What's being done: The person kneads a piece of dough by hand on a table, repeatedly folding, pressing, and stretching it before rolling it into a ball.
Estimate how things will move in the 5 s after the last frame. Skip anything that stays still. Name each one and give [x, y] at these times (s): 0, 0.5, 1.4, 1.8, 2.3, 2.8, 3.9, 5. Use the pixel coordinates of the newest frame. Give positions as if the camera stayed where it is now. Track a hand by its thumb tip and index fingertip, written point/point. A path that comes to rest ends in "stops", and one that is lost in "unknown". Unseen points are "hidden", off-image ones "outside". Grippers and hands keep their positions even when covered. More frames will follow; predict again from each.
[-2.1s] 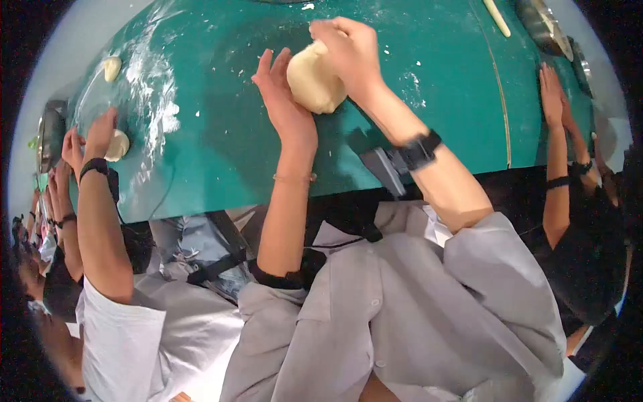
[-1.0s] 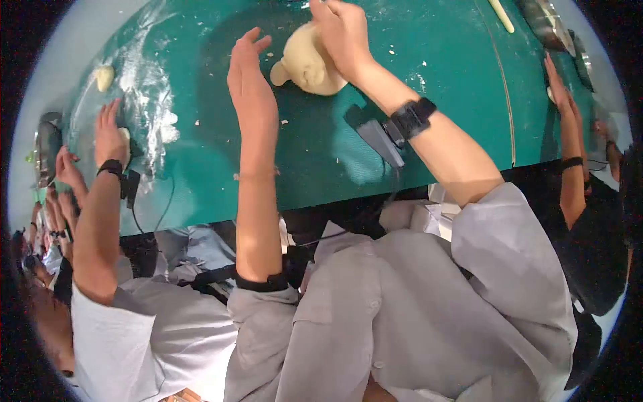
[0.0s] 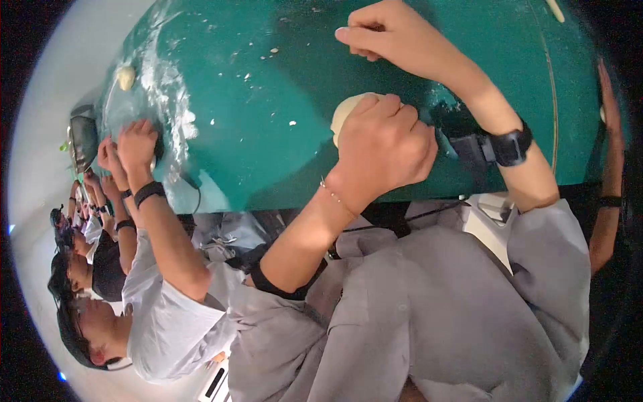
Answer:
large lump of pale dough: [357, 119] [358, 62] [348, 125] [326, 54] [370, 124] [297, 73] [388, 119] [334, 123]
left hand: [425, 134]/[410, 140] outside/[328, 2] [242, 121]/[249, 94] [305, 86]/[298, 56] [291, 126]/[304, 90] [250, 104]/[247, 87] [401, 113]/[383, 95] [284, 99]/[258, 62]
right hand: [342, 29]/[370, 48] [324, 10]/[351, 28] [338, 118]/[350, 116] outside/[334, 4] [349, 129]/[366, 109] [240, 60]/[255, 55] [409, 75]/[398, 76] [311, 108]/[308, 74]

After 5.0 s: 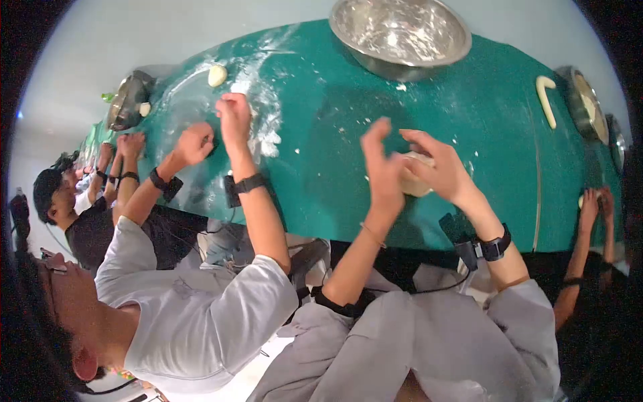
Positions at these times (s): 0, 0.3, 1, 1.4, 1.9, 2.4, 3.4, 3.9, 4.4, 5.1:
large lump of pale dough: [415, 174] [404, 188] [390, 140] [417, 161] [422, 143] [417, 160] [397, 134] [421, 186] [407, 150] [441, 176]
left hand: [400, 148]/[384, 121] [344, 156]/[351, 146] [367, 102]/[361, 91] [431, 170]/[420, 158] [426, 117]/[419, 125] [378, 136]/[365, 117] [382, 113]/[379, 102] [446, 214]/[443, 189] [444, 139]/[430, 143] [422, 156]/[420, 127]
right hand: [408, 160]/[406, 141] [387, 228]/[384, 213] [391, 102]/[384, 115] [466, 119]/[457, 115] [458, 143]/[458, 141] [404, 165]/[406, 122] [406, 90]/[404, 108] [465, 124]/[454, 120] [466, 146]/[461, 146] [447, 164]/[439, 156]

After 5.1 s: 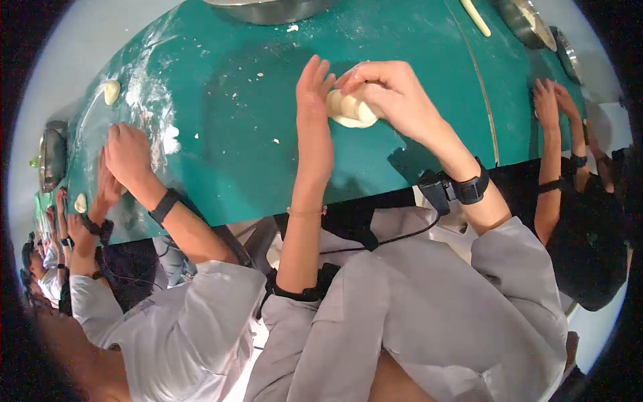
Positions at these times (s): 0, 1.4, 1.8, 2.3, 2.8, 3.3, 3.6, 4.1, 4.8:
large lump of pale dough: [352, 109] [356, 129] [343, 110] [326, 89] [326, 151] [291, 80] [299, 64] [369, 135] [347, 111]
left hand: [318, 92]/[310, 60] [351, 101]/[340, 98] [334, 77]/[327, 90] [315, 58]/[304, 46] [274, 149]/[280, 106] [272, 87]/[263, 76] [262, 41]/[245, 46] [365, 106]/[350, 86] [311, 74]/[312, 62]
right hand: [354, 92]/[345, 87] [379, 68]/[331, 57] [309, 63]/[303, 56] [305, 50]/[307, 40] [325, 161]/[331, 154] [267, 70]/[275, 63] [281, 28]/[287, 37] [361, 109]/[350, 93] [290, 81]/[305, 63]

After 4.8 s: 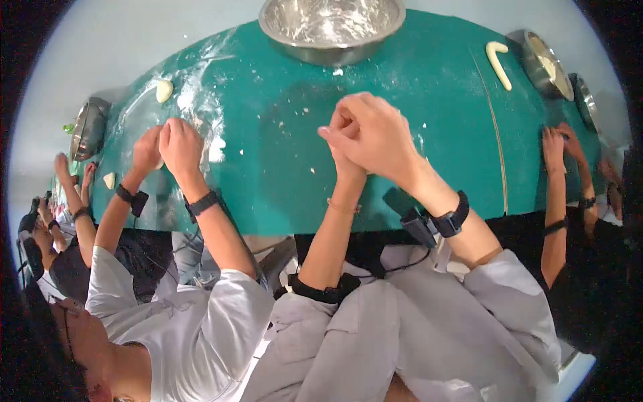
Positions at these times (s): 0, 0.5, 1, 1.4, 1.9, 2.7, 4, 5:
large lump of pale dough: [376, 154] [366, 140] [353, 122] [396, 148] [381, 104] [333, 144] [355, 96] [372, 123]
left hand: [351, 118]/[353, 108] [309, 158]/[296, 132] [336, 95]/[337, 89] [404, 122]/[393, 123] [374, 71]/[369, 81] [291, 130]/[293, 121] [357, 64]/[353, 76] [301, 138]/[307, 128]
right hand: [335, 123]/[348, 110] [346, 159]/[359, 155] [365, 89]/[359, 102] [451, 96]/[445, 113] [394, 86]/[404, 94] [305, 131]/[319, 128] [391, 89]/[390, 87] [339, 146]/[354, 142]

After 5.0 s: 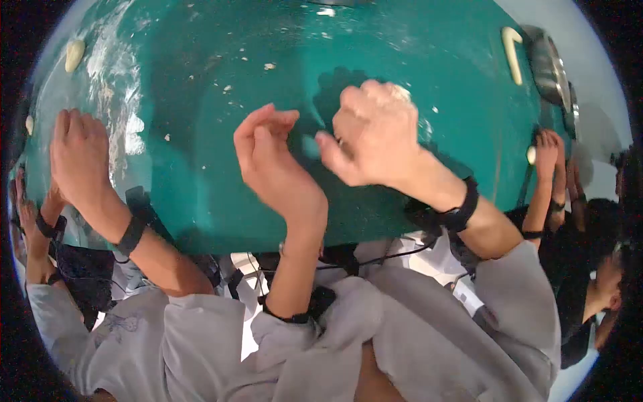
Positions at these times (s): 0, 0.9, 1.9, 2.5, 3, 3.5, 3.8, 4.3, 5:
large lump of pale dough: [387, 109] [388, 153] [387, 165] [379, 188] [394, 191] [354, 98] [385, 104] [382, 142] [387, 211]
left hand: [267, 128]/[277, 107] [336, 149]/[348, 97] [320, 113]/[369, 120] [329, 131]/[355, 127] [311, 169]/[347, 127] [324, 103]/[305, 80] [367, 65]/[370, 65] [338, 118]/[344, 106] [297, 214]/[350, 117]
right hand: [329, 137]/[353, 133] [366, 173]/[379, 139] [406, 129]/[393, 134] [372, 226]/[365, 180] [358, 232]/[378, 191] [350, 27]/[353, 53] [423, 94]/[403, 83] [397, 113]/[384, 100] [395, 272]/[438, 216]

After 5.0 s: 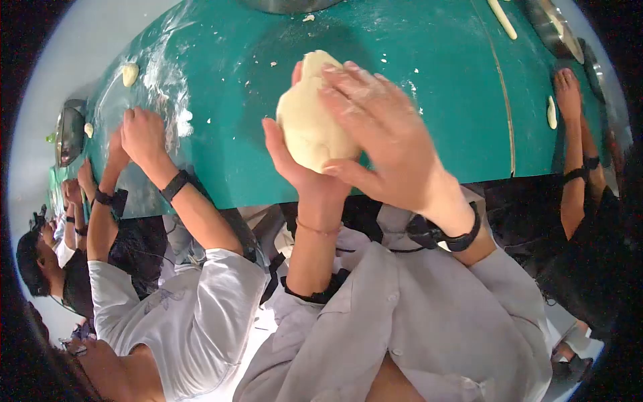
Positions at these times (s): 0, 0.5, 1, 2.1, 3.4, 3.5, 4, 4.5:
large lump of pale dough: [316, 116] [326, 121] [340, 119] [326, 83] [352, 123] [366, 122] [377, 116] [342, 74]
left hand: [256, 121]/[300, 72] [258, 130]/[317, 67] [329, 118]/[341, 79] [341, 63]/[328, 56] [336, 130]/[325, 111] [302, 127]/[279, 106] [293, 108]/[296, 98] [311, 70]/[307, 62]
right hand: [332, 165]/[328, 96] [356, 222]/[338, 166] [375, 78]/[363, 115] [420, 47]/[380, 49] [351, 131]/[335, 116] [374, 122]/[352, 106] [333, 158]/[340, 128] [316, 19]/[322, 37]

